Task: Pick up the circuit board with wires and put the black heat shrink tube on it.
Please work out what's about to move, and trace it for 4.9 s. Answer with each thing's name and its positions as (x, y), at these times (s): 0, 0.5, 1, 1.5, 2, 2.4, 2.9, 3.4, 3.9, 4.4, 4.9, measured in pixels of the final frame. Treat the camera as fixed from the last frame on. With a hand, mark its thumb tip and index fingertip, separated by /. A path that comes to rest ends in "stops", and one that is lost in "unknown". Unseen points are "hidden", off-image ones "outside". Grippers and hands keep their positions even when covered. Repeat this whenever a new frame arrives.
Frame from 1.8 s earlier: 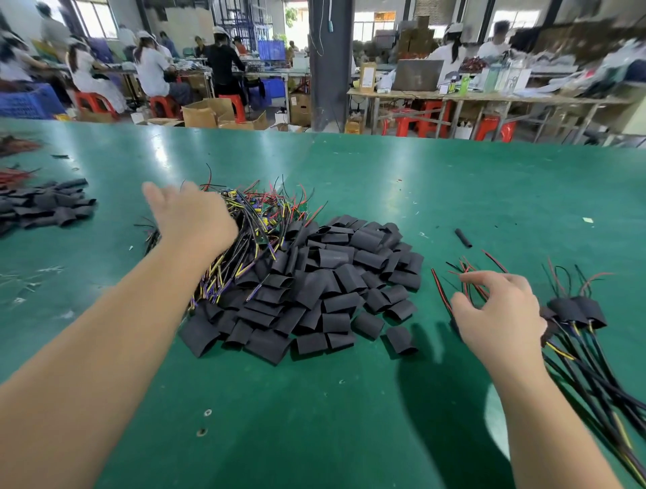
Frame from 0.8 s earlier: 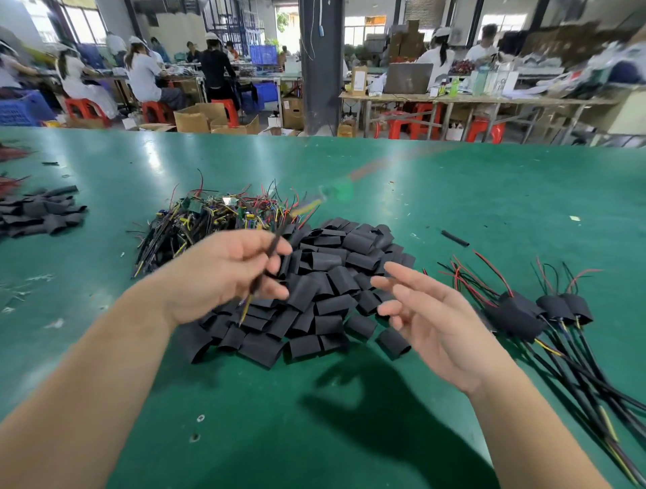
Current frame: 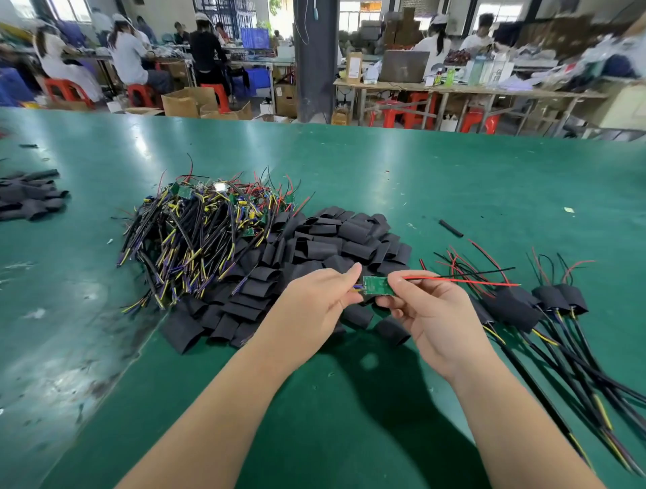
small green circuit board with wires: (376, 286) (349, 303) (305, 266) (305, 259) (311, 259) (316, 264) (331, 278) (338, 285) (341, 282) (346, 288) (350, 287)
black heat shrink tube: hidden hidden hidden hidden (346, 310) (443, 244) (459, 235) (393, 260) (372, 272) (360, 281) (356, 284)
left hand: (352, 295)/(356, 263) (339, 316)/(345, 319) (300, 273)/(307, 283) (299, 269)/(307, 277) (301, 269)/(312, 276) (302, 276)/(313, 287) (316, 292)/(326, 300) (323, 297)/(333, 304) (322, 295)/(336, 299) (327, 295)/(336, 304) (328, 300)/(334, 312)
right hand: (389, 278)/(390, 279) (364, 308)/(368, 304) (326, 276)/(331, 271) (321, 271)/(329, 262) (345, 326)/(336, 299) (460, 240)/(437, 239) (484, 237)/(457, 226) (404, 257)/(396, 241) (380, 269)/(377, 267) (364, 280)/(359, 275) (357, 287)/(356, 275)

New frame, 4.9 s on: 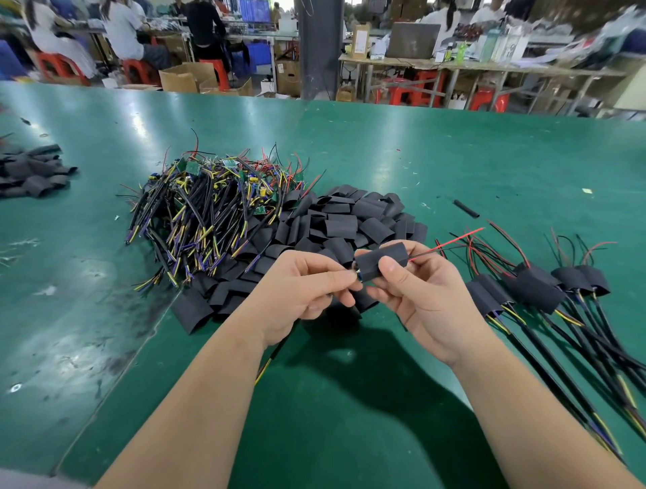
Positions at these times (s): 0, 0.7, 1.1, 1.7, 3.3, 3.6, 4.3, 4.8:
small green circuit board with wires: (376, 264) (456, 229) hidden hidden (482, 274) stops
black heat shrink tube: (382, 261) (456, 227) hidden hidden (482, 273) stops
small green circuit board with wires: hidden hidden hidden (240, 189) (347, 256) (342, 244) (354, 261) (351, 258)
black heat shrink tube: hidden hidden hidden hidden hidden hidden (420, 261) (410, 306)
left hand: (353, 278)/(359, 290) (321, 247)/(321, 265) (241, 207)/(228, 196) (243, 171)/(248, 176) (339, 280)/(338, 287) (327, 257)/(338, 267) (337, 270)/(343, 276) (334, 268)/(339, 275)
right hand: (383, 264)/(380, 253) (460, 230)/(471, 200) (477, 264)/(494, 233) (448, 253)/(441, 237) (339, 253)/(348, 252) (336, 246)/(351, 243) (423, 262)/(418, 257) (388, 314)/(405, 313)

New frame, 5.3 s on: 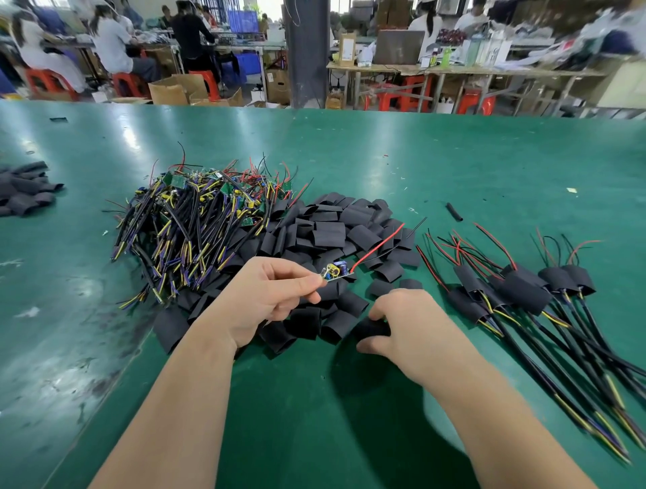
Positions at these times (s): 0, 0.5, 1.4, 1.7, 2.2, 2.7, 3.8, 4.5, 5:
small green circuit board with wires: (336, 271) (335, 280) (335, 282) (334, 285) (338, 293) (342, 283) (362, 287) hidden hidden
black heat shrink tube: (376, 328) (440, 263) (461, 239) (479, 235) (464, 247) (419, 255) (364, 285) hidden hidden
left hand: (318, 282)/(325, 287) (311, 290)/(318, 302) (307, 290)/(312, 305) (313, 296)/(314, 307) (313, 301)/(319, 308) (326, 297)/(331, 299) (344, 296)/(343, 304) (251, 240)/(262, 235) (220, 193)/(237, 211)
right hand: (351, 337)/(376, 319) (434, 257)/(441, 248) (484, 230)/(447, 236) (500, 227)/(448, 236) (479, 232)/(447, 248) (433, 251)/(419, 242) (371, 285)/(372, 275) (478, 277)/(506, 253) (426, 280)/(424, 266)

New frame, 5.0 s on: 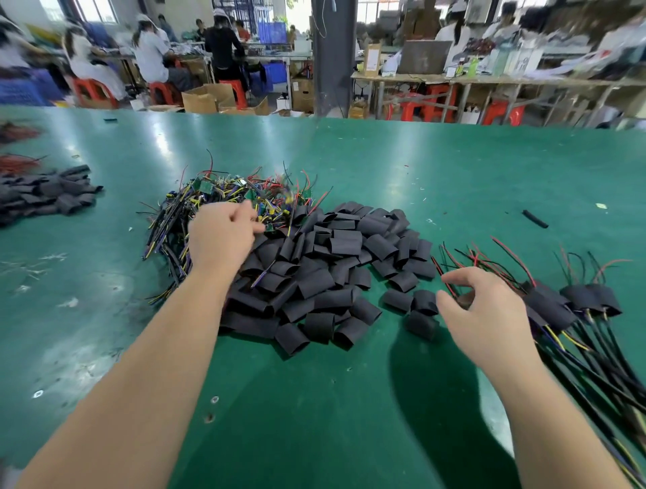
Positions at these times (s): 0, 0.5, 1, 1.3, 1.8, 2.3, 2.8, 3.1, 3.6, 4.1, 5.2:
small green circuit board with wires: hidden (395, 271) (404, 282) (365, 275) (344, 262) (346, 263) (339, 260) (346, 265) (358, 278) (361, 286) (375, 305)
black heat shrink tube: hidden hidden hidden hidden hidden (409, 251) (485, 252) (479, 251) (486, 257) (457, 264) (386, 298)
left hand: (244, 200)/(258, 218) (279, 270)/(291, 284) (380, 287)/(383, 269) (350, 290)/(359, 297) (325, 276)/(334, 279) (327, 275)/(335, 278) (323, 271)/(333, 273) (328, 276)/(335, 277) (339, 285)/(343, 283) (340, 292)/(343, 284) (355, 313)/(358, 317)
right hand: (440, 293)/(439, 278) (422, 271)/(407, 247) (423, 271)/(429, 284) (382, 286)/(378, 274) (352, 259)/(346, 250) (419, 246)/(416, 236) (495, 254)/(476, 247) (491, 250)/(474, 247) (501, 252)/(477, 252) (470, 256)/(469, 258) (387, 306)/(377, 280)

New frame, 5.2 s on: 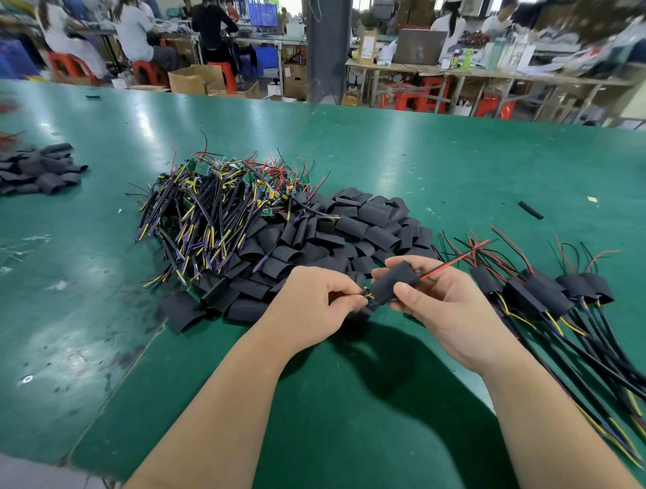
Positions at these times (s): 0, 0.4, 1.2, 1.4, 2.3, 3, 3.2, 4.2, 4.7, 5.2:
small green circuit board with wires: (382, 289) (382, 286) (519, 271) hidden hidden hidden (516, 289) stops
black heat shrink tube: (394, 282) (385, 285) (519, 269) hidden hidden hidden (516, 287) stops
small green circuit board with wires: hidden hidden hidden hidden (312, 173) (434, 255) (415, 273) (333, 244) (328, 240) (336, 244)
black heat shrink tube: hidden hidden hidden hidden hidden hidden hidden hidden (342, 280) (497, 223)
left hand: (360, 298)/(363, 302) (369, 301)/(364, 306) (239, 224)/(241, 215) (236, 221)/(225, 210) (293, 232)/(293, 248) (388, 267)/(382, 255) (398, 280)/(394, 278) (312, 248)/(316, 256) (304, 248)/(313, 249) (311, 251)/(321, 254)
right hand: (395, 290)/(385, 265) (376, 297)/(365, 277) (514, 275)/(523, 256) (510, 277)/(530, 253) (432, 270)/(424, 257) (436, 253)/(438, 256) (418, 258)/(419, 269) (346, 282)/(341, 254) (338, 290)/(337, 264) (499, 233)/(498, 215)

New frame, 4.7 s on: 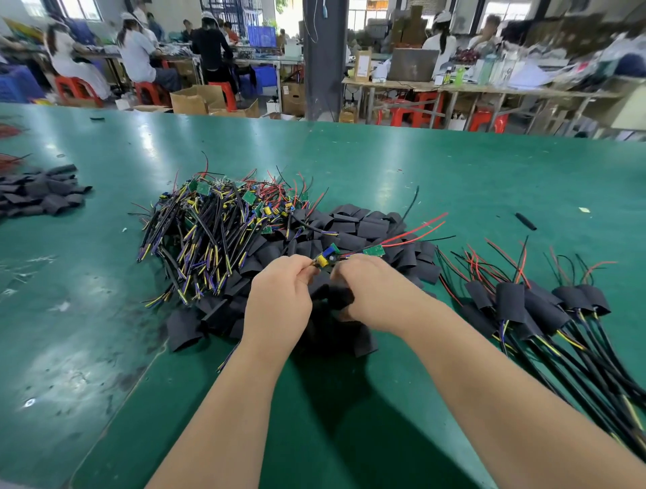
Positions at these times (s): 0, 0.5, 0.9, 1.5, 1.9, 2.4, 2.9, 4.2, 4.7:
small green circuit board with wires: (326, 257) (334, 261) (349, 272) (354, 275) (369, 283) (378, 292) (386, 301) (521, 285) hidden
black heat shrink tube: (341, 296) (489, 240) (485, 238) (437, 263) (405, 273) (388, 288) (397, 299) (521, 283) hidden
small green circuit board with wires: (373, 251) (373, 251) (373, 251) (373, 251) (373, 251) (373, 251) (373, 251) (373, 251) (387, 246)
left hand: (303, 266)/(311, 267) (310, 268)/(319, 271) (325, 276)/(330, 278) (329, 278)/(335, 278) (346, 288)/(354, 288) (351, 295)/(355, 296) (357, 300)/(364, 306) (306, 267)/(320, 247) (341, 231)/(336, 234)
right hand: (337, 307)/(336, 281) (491, 250)/(490, 231) (486, 247)/(488, 227) (438, 269)/(431, 242) (401, 287)/(398, 259) (387, 298)/(381, 281) (394, 318)/(390, 287) (526, 290)/(533, 271) (469, 282)/(457, 270)

